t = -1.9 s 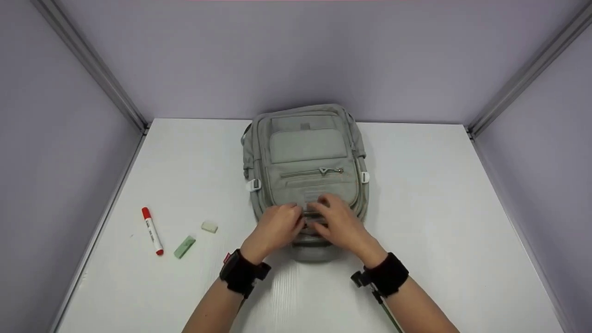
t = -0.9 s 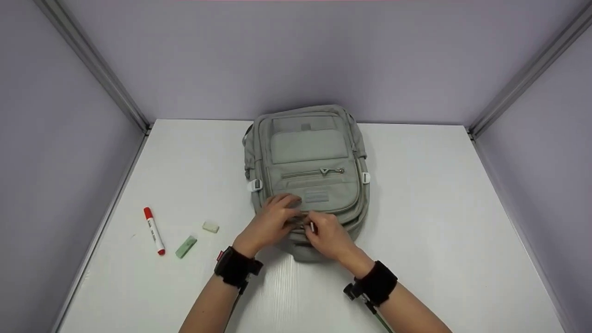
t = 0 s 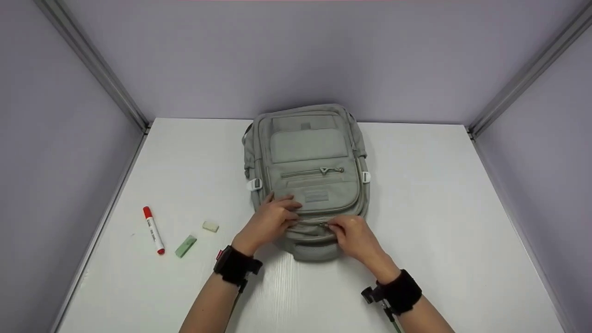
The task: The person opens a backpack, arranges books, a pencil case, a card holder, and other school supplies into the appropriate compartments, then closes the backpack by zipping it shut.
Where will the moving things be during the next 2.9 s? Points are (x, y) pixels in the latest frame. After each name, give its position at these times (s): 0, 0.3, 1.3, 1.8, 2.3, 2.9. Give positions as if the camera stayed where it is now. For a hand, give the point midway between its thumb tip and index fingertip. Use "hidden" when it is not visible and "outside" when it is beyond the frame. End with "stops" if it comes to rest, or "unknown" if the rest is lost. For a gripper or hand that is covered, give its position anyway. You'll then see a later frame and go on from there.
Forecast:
left hand: (296, 222) (296, 223) (316, 224) stops
right hand: (327, 226) (341, 223) (348, 222) (363, 213) (369, 196) (367, 181)

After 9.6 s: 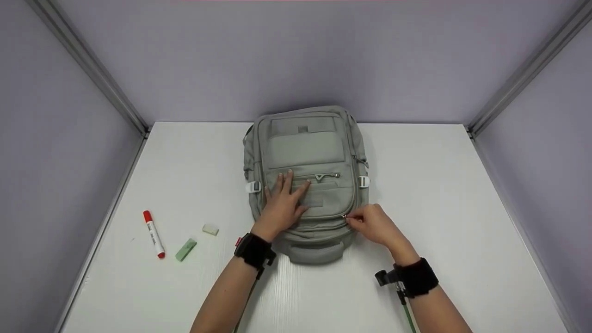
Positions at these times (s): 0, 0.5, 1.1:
right hand: (345, 221) (332, 225) (313, 227)

